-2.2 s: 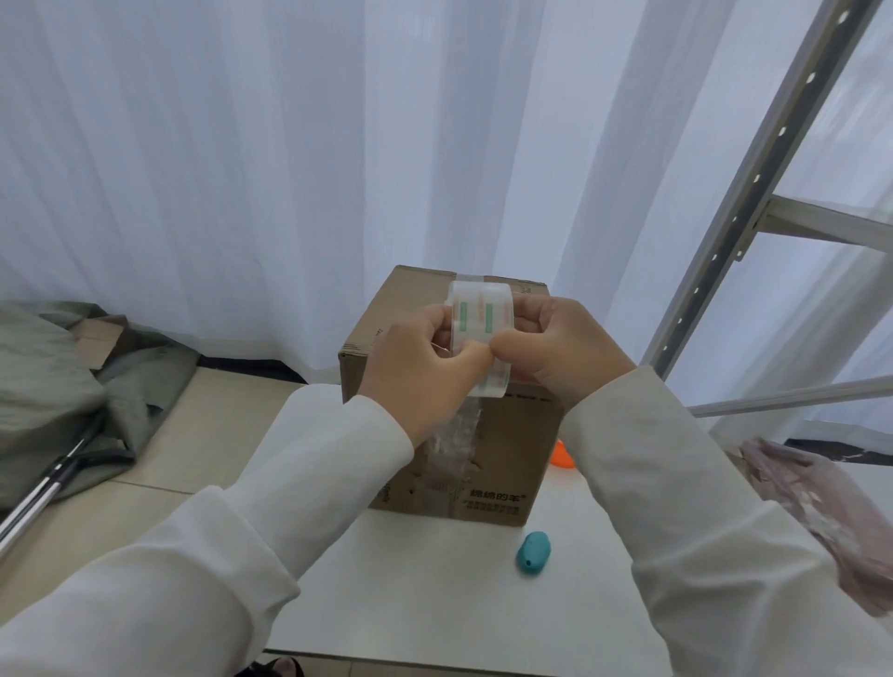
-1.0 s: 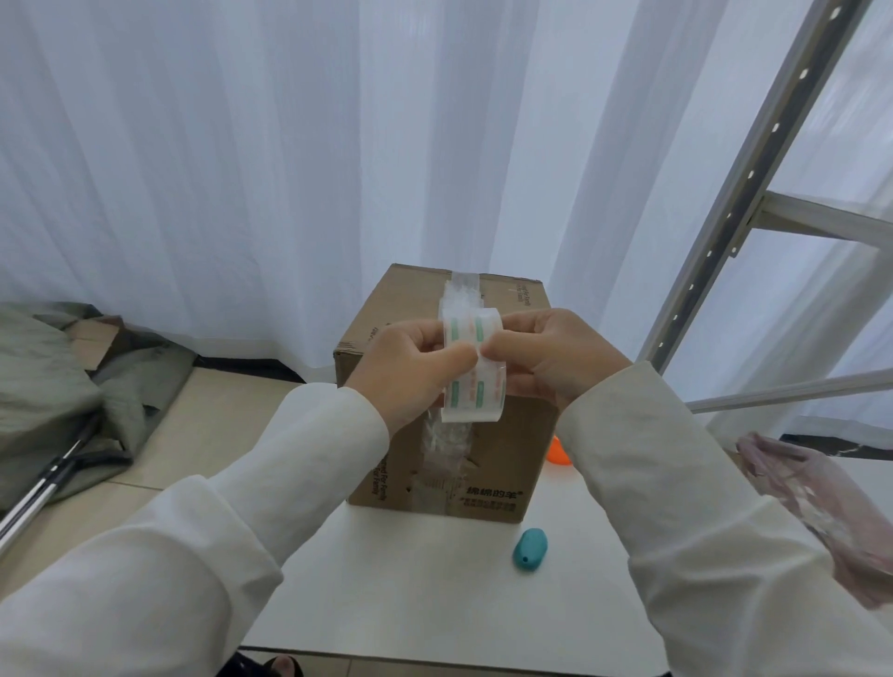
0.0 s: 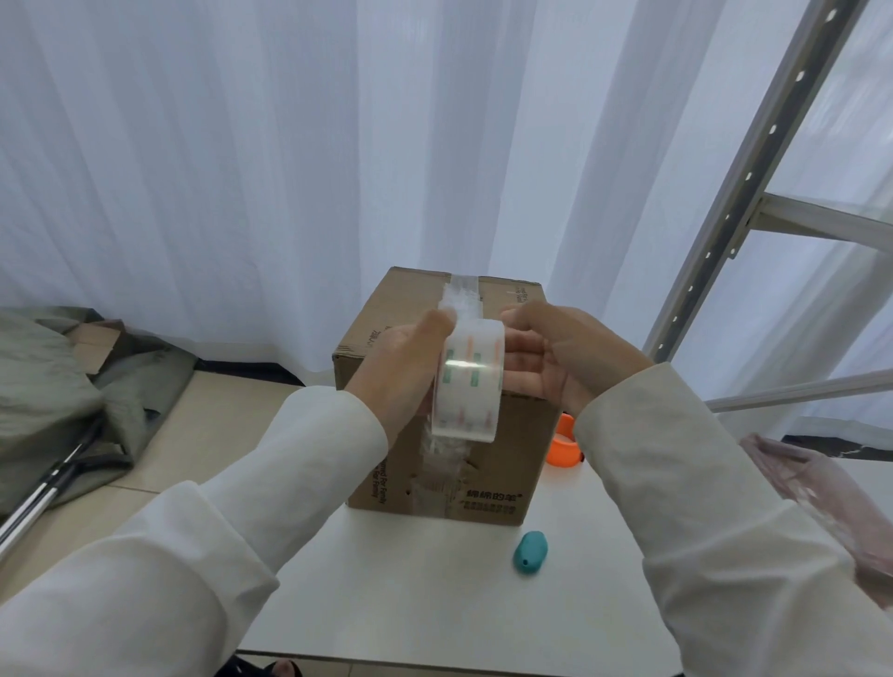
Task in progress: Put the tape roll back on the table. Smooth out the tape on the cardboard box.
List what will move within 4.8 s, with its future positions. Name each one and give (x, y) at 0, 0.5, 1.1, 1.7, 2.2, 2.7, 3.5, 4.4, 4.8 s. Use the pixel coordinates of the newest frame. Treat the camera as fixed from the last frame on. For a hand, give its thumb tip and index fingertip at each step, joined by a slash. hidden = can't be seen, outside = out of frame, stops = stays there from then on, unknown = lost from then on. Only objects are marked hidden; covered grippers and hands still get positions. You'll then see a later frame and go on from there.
clear packing tape roll: (467, 378) (477, 371) (475, 362) (465, 359) (452, 351) (461, 360) (531, 391) (612, 532) (570, 519)
left hand: (454, 308)/(473, 351) (480, 319)/(504, 337) (454, 285)/(503, 316) (452, 306)/(480, 321) (440, 302)/(456, 309) (387, 265)/(482, 310) (526, 324)/(551, 355) (471, 390)/(471, 406) (432, 386)/(433, 348)
right hand: (492, 325)/(493, 326) (495, 321)/(479, 298) (490, 305)/(477, 298) (442, 326)/(479, 287) (503, 273)/(502, 279) (497, 272)/(480, 301) (598, 288)/(503, 372) (551, 506)/(581, 524) (547, 452)/(552, 466)

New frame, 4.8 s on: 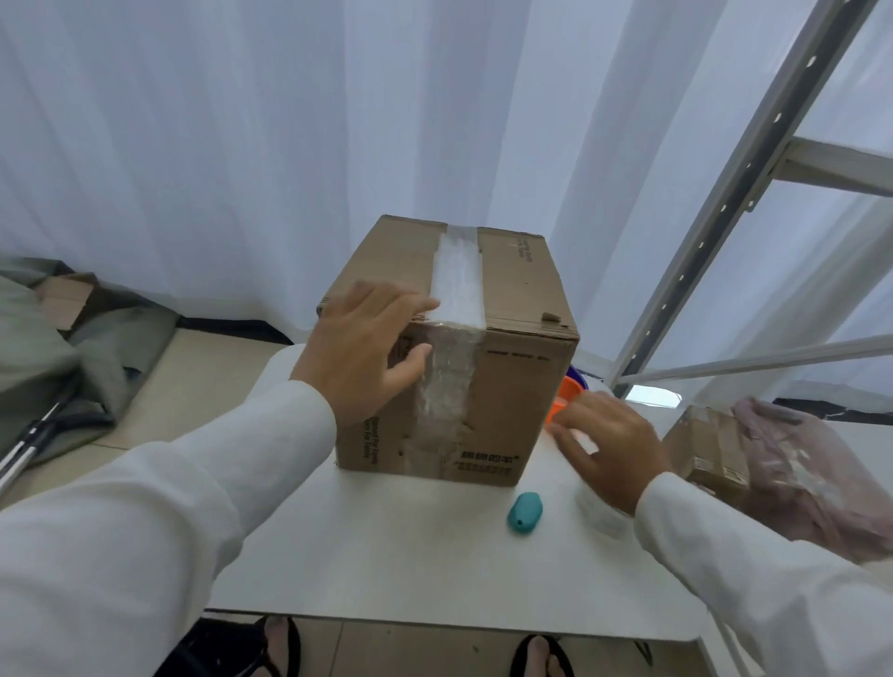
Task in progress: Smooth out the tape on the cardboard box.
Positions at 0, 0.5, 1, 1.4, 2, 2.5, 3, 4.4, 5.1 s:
left hand: (428, 342)/(429, 301) (424, 413)/(420, 306) (409, 387)/(418, 306) (414, 387)/(416, 307) (409, 388)/(419, 307) (426, 389)/(423, 306) (422, 388)/(424, 304) (437, 371)/(430, 317) (441, 371)/(429, 327)
right hand: (549, 414)/(553, 428) (468, 499)/(456, 427) (445, 431)/(447, 354) (454, 400)/(473, 316) (457, 396)/(459, 310) (467, 351)/(465, 317) (464, 348)/(466, 310) (431, 323)/(444, 280) (388, 246)/(425, 264)

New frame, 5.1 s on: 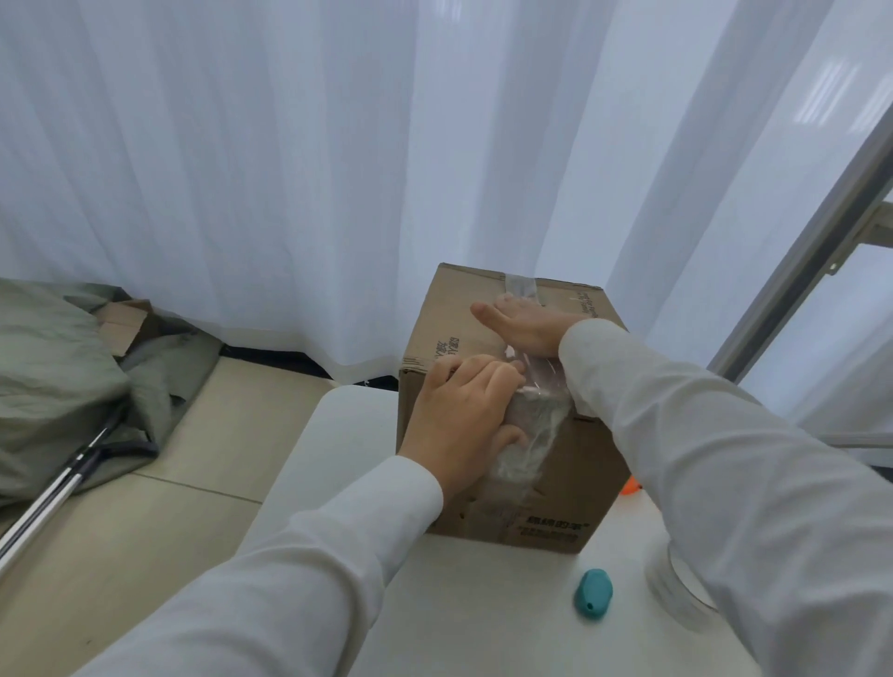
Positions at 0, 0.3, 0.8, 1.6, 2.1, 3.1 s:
clear packing tape roll: (689, 585) (689, 585) (689, 585) (715, 590) (696, 574) (696, 574)
small teal box cutter: (593, 593) (593, 593) (593, 593) (608, 598) (626, 564) (682, 632)
left hand: (519, 438)/(510, 392) (518, 434)/(509, 388) (515, 443)/(509, 390) (610, 616)/(597, 558) (628, 564)/(619, 560) (688, 531)/(661, 521)
right hand: (466, 302)/(491, 317) (495, 326)/(477, 382) (557, 382)/(551, 361) (697, 585)/(696, 580) (657, 602)/(630, 547) (651, 495)/(641, 490)

